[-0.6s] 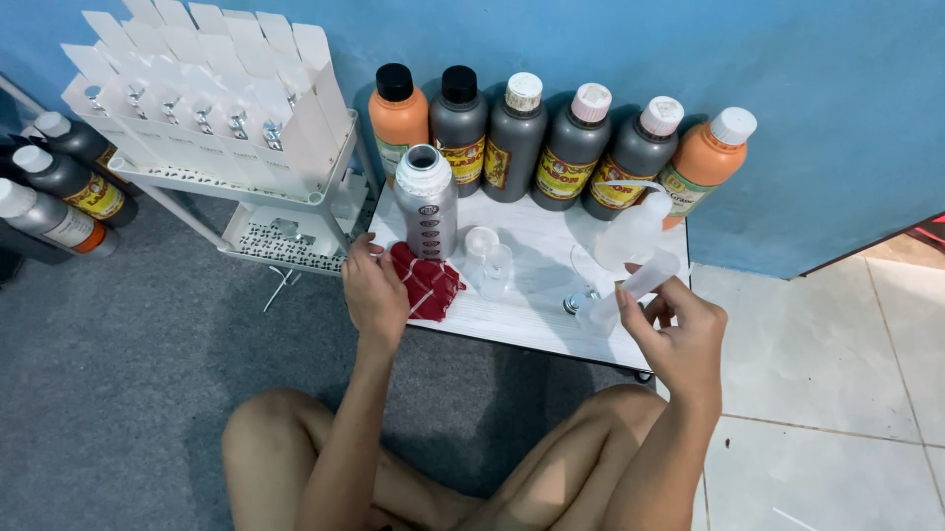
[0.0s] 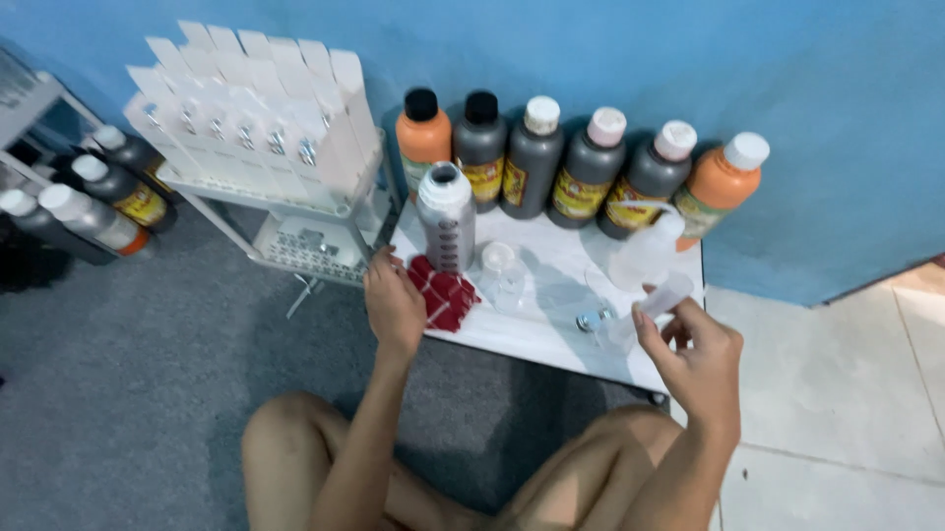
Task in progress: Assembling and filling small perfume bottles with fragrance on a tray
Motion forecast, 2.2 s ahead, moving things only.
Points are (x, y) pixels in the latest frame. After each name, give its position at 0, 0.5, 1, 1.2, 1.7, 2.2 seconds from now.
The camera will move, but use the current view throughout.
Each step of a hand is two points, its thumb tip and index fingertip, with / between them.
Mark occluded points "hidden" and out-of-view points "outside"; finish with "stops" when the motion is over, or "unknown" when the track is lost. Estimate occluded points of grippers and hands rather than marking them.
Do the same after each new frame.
translucent plastic graduated cylinder: (650, 307) (628, 311) (679, 294) (683, 298) (678, 291) (671, 295)
right hand: (638, 312)/(648, 300) (622, 313)/(634, 299) (664, 306)/(679, 291) (677, 296)/(699, 278) (658, 301)/(678, 294) (654, 297)/(665, 285)

